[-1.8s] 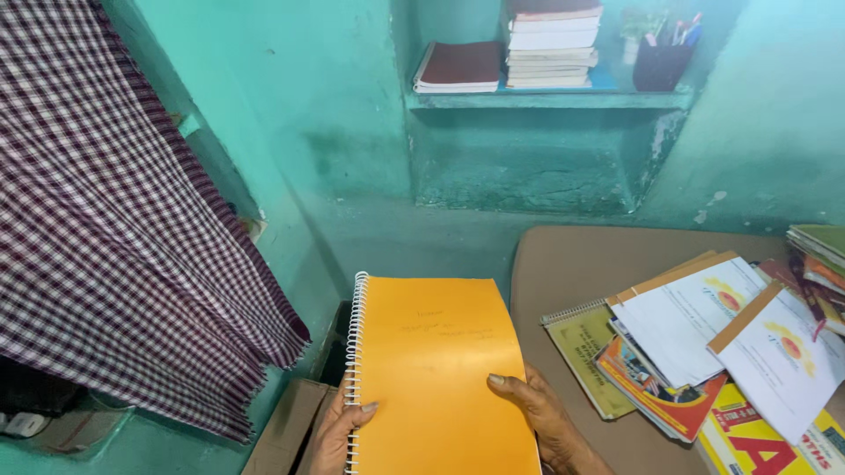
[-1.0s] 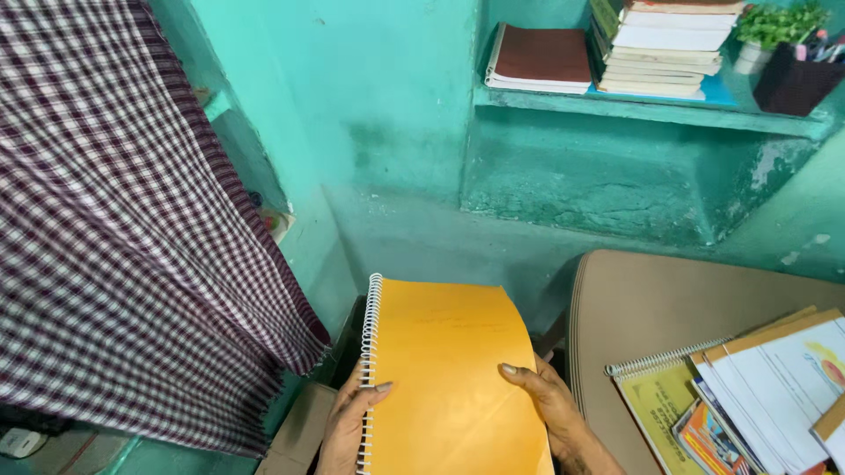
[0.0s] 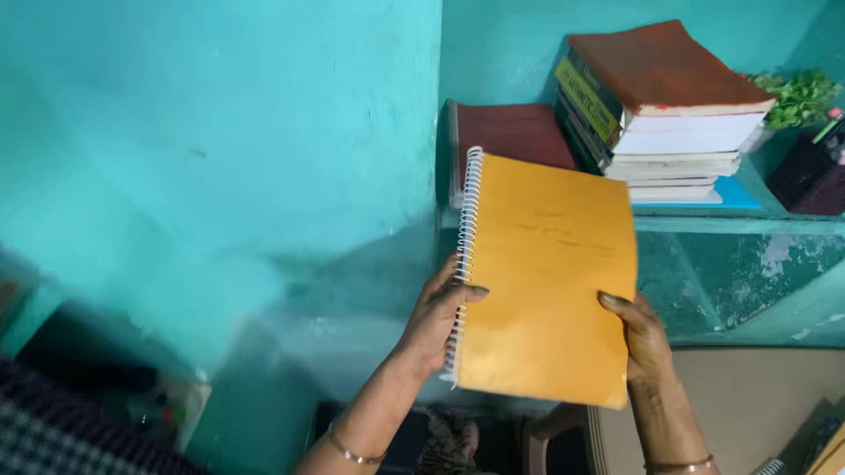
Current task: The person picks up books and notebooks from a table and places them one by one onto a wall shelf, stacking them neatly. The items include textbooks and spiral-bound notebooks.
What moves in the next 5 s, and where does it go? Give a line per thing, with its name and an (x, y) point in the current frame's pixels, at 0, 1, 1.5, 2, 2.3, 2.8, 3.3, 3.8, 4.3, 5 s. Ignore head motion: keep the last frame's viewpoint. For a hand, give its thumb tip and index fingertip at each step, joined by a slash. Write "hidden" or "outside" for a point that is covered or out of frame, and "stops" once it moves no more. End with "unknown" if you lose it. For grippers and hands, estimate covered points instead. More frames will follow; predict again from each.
orange spiral notebook: (547, 274) (520, 211) (518, 182) (521, 173) (528, 155) (532, 144) (525, 144) (523, 144) (519, 142) (526, 145)
left hand: (479, 291)/(483, 251) (445, 246)/(450, 237) (458, 216)/(457, 209) (481, 240)/(474, 220) (490, 204)/(487, 185) (485, 196)/(483, 169) (480, 208)/(468, 156) (483, 211)/(480, 172) (492, 199)/(476, 184) (467, 206)/(471, 190)
right hand: (605, 301)/(589, 277) (588, 219)/(578, 202) (600, 238)/(603, 219) (605, 224)/(611, 209) (598, 216)/(606, 196) (596, 199)/(605, 188) (591, 201)/(600, 188) (590, 205)/(596, 188) (593, 207)/(598, 195) (598, 207)/(618, 196)

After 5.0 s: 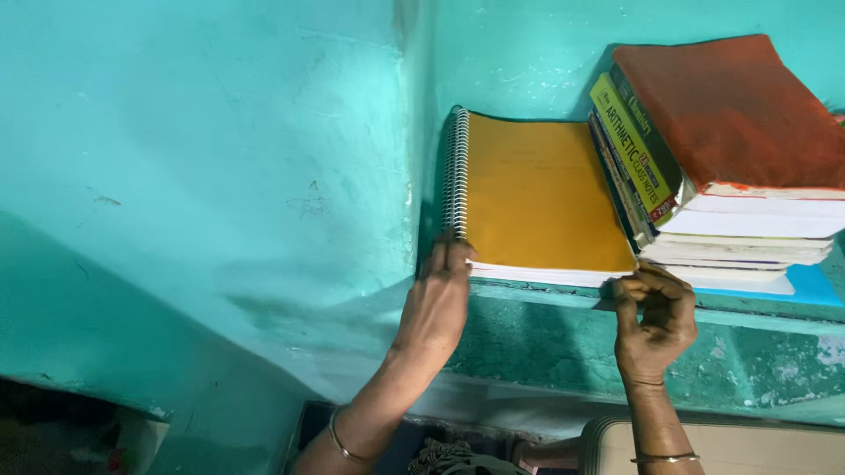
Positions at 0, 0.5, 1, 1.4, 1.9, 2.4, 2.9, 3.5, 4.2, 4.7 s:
left hand: (456, 272)/(462, 252) (462, 272)/(470, 253) (457, 275)/(467, 246) (467, 313)/(462, 254) (475, 314)/(469, 247) outside/(509, 393) outside outside outside outside
right hand: (621, 286)/(648, 278) (624, 288)/(634, 275) (649, 285)/(646, 272) (645, 280)/(643, 284) (653, 279)/(648, 282) (696, 470)/(676, 454) outside outside outside outside

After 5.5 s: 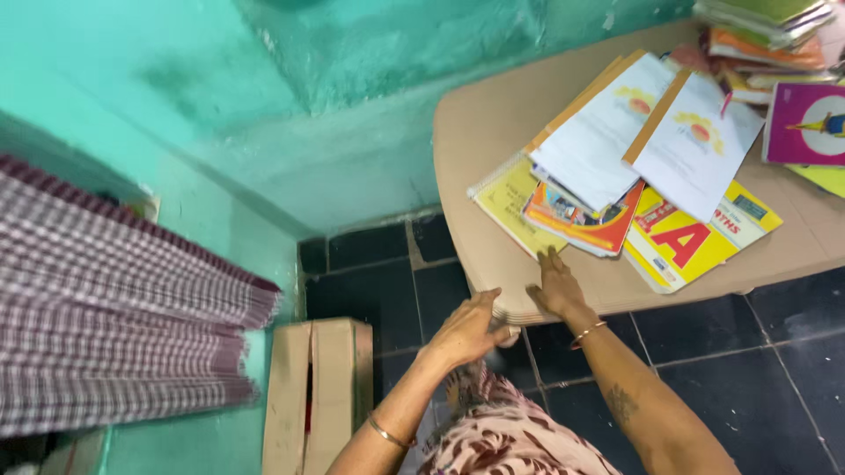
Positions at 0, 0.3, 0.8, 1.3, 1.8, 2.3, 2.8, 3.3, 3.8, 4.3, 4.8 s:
yellow spiral-bound arithmetic book: (515, 201) (515, 201) (515, 201) (515, 201) (521, 203) (526, 202) (525, 198) (458, 233) (466, 206) (529, 162) (566, 189)
left hand: (512, 332)/(493, 286) (505, 303)/(490, 262) (503, 268)/(485, 237) (494, 234)/(473, 196) (503, 228)/(486, 198) (505, 204)/(494, 194) (486, 205)/(481, 197) (384, 259)/(380, 246) (377, 282)/(370, 259) (439, 283)/(426, 254) (452, 269)/(453, 252)
right hand: (530, 289)/(544, 251) (533, 293)/(545, 258) (532, 303)/(546, 263) (530, 304)/(540, 264) (529, 304)/(539, 264) (530, 302)/(540, 263) (532, 272)/(547, 267) (489, 276)/(483, 280) (513, 236)/(508, 213) (596, 200)/(586, 175) (627, 208)/(614, 183)

